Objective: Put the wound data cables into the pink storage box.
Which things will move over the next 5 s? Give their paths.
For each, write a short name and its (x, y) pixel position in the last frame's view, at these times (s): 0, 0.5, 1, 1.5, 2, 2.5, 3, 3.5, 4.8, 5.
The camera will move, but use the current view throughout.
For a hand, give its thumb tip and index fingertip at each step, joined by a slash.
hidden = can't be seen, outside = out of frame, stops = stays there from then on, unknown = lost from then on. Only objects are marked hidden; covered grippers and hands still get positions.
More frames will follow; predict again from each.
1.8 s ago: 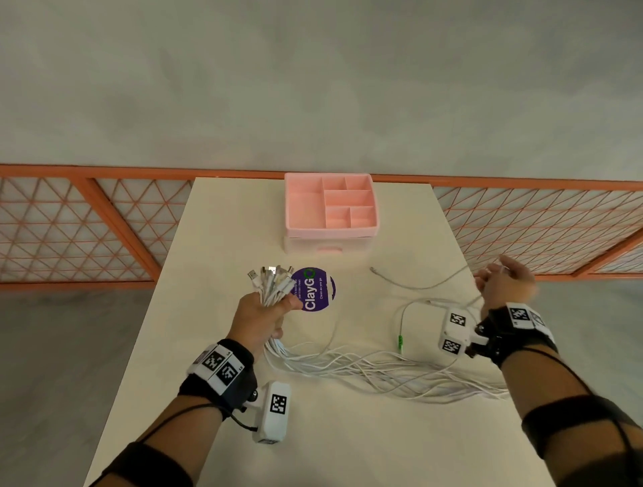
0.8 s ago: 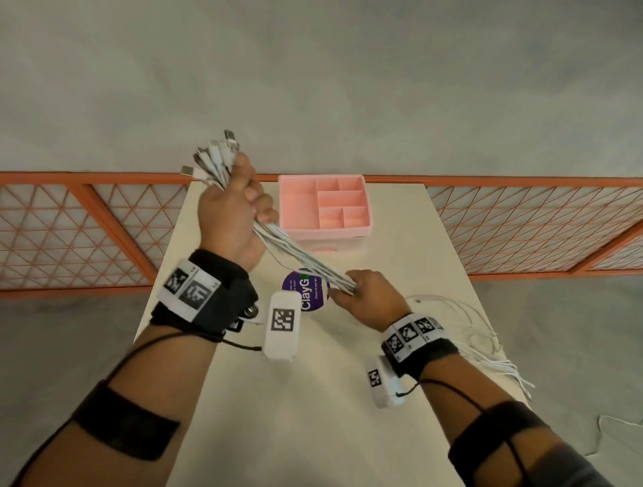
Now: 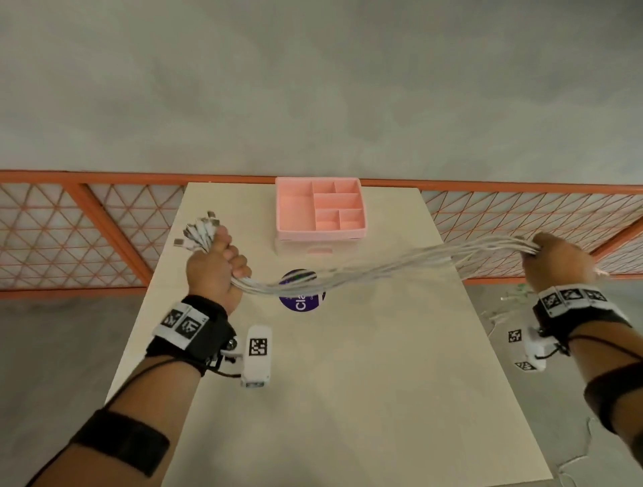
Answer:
bundle of white data cables: (362, 273) (334, 355) (304, 345) (273, 340) (281, 354) (276, 351) (297, 347) (290, 297) (321, 305) (318, 279)
left hand: (223, 231)/(228, 237) (241, 257)/(245, 263) (251, 244)/(254, 267) (253, 265)/(254, 273) (284, 286)/(287, 293) (281, 293)/(290, 295) (281, 256)/(275, 261) (246, 261)/(223, 270) (321, 225)/(301, 267) (295, 198)/(291, 240)
right hand: (528, 239)/(537, 259) (440, 361)/(449, 357) (251, 344)/(256, 308) (245, 352)/(279, 357) (260, 253)/(260, 237) (257, 269)/(245, 258) (245, 315)/(259, 278) (282, 315)/(296, 316) unknown

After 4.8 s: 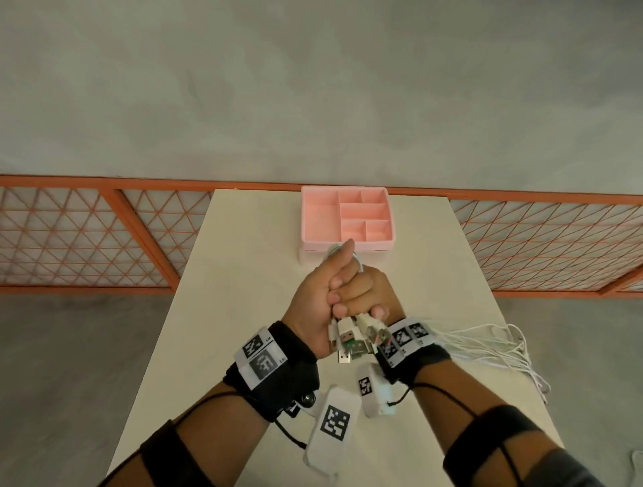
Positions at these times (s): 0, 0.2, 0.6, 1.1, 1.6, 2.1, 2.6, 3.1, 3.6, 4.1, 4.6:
bundle of white data cables: (354, 331) (348, 299) (325, 316) (319, 322) (320, 328) (348, 335) (355, 323) (353, 317) (341, 294) (339, 271) (317, 279)
left hand: (355, 245)/(334, 290) (328, 217)/(323, 260) (305, 232)/(311, 266) (316, 242)/(314, 269) (349, 286)/(331, 297) (380, 313)/(358, 347) (379, 313)/(376, 315) (369, 299)/(362, 312) (349, 276)/(341, 302) (330, 231)/(322, 258) (311, 231)/(310, 246)

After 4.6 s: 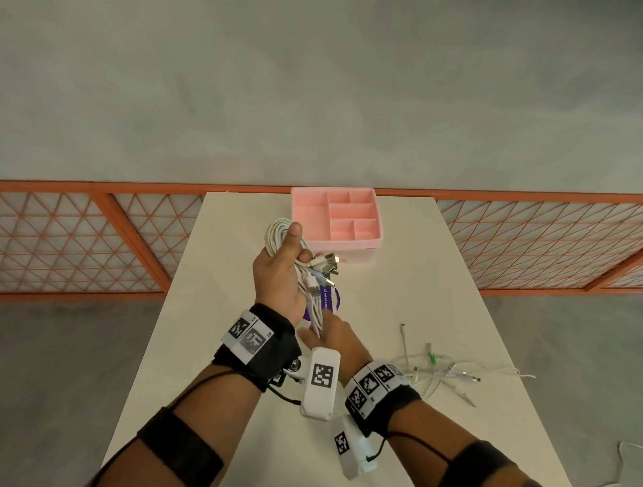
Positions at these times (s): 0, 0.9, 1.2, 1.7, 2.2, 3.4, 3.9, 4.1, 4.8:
bundle of white data cables: (304, 273) (299, 284) (305, 279) (296, 269) (298, 276) (334, 317) (340, 312) (344, 315) (342, 322)
left hand: (297, 226)/(296, 241) (319, 266)/(301, 258) (329, 285)/(318, 269) (312, 253)/(299, 240) (323, 275)/(303, 252) (342, 327)/(341, 323) (328, 324)/(322, 321) (334, 334)/(330, 333) (325, 335)/(323, 336)
right hand: (300, 330)/(313, 333) (317, 358)/(325, 349) (326, 353)/(329, 341) (328, 338)/(333, 328) (324, 362)/(333, 354) (360, 297)/(357, 293) (369, 276)/(360, 278) (382, 267)/(378, 271) (374, 280)/(366, 275)

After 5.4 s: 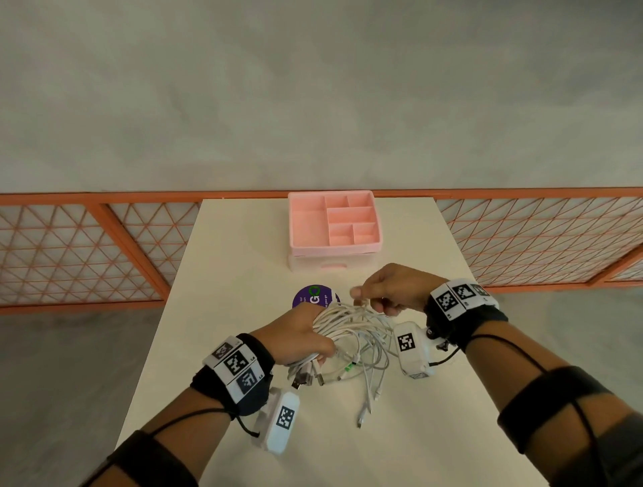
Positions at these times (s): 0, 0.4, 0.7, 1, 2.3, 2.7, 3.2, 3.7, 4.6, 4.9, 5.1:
bundle of white data cables: (350, 336) (347, 338) (341, 330) (334, 324) (295, 311) (322, 306) (322, 320) (326, 310) (329, 302) (321, 309) (331, 318)
left hand: (329, 352)/(332, 346) (327, 351)/(325, 345) (317, 346)/(317, 344) (310, 336)/(310, 333) (279, 315)/(275, 322) (322, 309)/(318, 316) (326, 324)/(324, 327) (328, 307)/(324, 315) (331, 311)/(339, 299) (332, 318)/(331, 320) (347, 321)/(336, 324)
right hand: (349, 294)/(361, 308) (367, 301)/(371, 309) (426, 273)/(423, 279) (427, 251)/(419, 277) (510, 310)/(505, 297) (349, 311)/(353, 232) (348, 297)/(345, 294) (341, 320)/(337, 273) (348, 308)/(347, 298) (345, 273)/(347, 263) (338, 267)/(349, 260)

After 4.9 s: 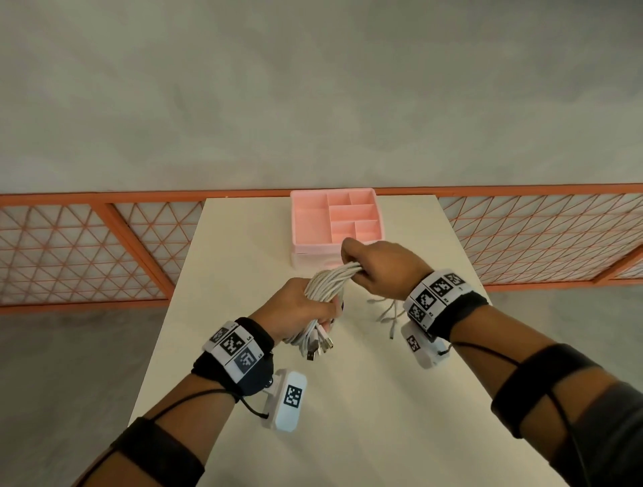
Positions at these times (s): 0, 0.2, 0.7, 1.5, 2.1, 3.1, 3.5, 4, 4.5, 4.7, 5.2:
bundle of white data cables: (323, 304) (333, 313) (333, 314) (332, 297) (323, 282) (311, 281) (313, 283) (315, 294) (314, 285) (306, 285) (309, 292)
left hand: (334, 313)/(334, 314) (349, 315)/(338, 318) (346, 305)/(334, 312) (341, 283)/(333, 284) (328, 263)/(324, 279) (342, 287)/(324, 278) (343, 294)/(323, 274) (353, 374)/(326, 278) (348, 339)/(321, 281) (334, 334)/(314, 284) (338, 330)/(324, 288)
right hand: (347, 269)/(349, 259) (340, 263)/(351, 256) (342, 278)/(347, 271) (337, 302)/(339, 273) (320, 307)/(318, 304) (323, 334)/(326, 337) (333, 323)/(308, 309) (345, 261)/(308, 310) (337, 287)/(315, 311) (333, 285)/(311, 325) (327, 297)/(324, 335)

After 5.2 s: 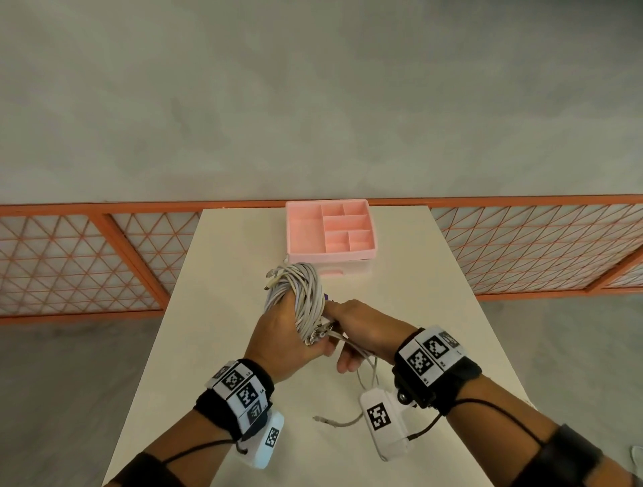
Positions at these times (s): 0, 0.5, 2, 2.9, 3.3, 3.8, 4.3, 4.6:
bundle of white data cables: (301, 299) (312, 307) (297, 301) (303, 292) (297, 308) (297, 297) (286, 280) (274, 277)
left hand: (330, 337)/(316, 296) (327, 337)/(326, 310) (290, 295)/(294, 303) (302, 283)/(310, 289) (300, 304)/(305, 308) (290, 282)/(295, 294) (291, 266)/(296, 269) (292, 269)/(284, 262)
right hand: (319, 304)/(316, 342) (344, 295)/(342, 297) (419, 273)/(416, 269) (318, 271)/(314, 260) (332, 260)/(333, 264) (319, 274)/(308, 281) (291, 330)/(286, 327) (306, 347)/(292, 339)

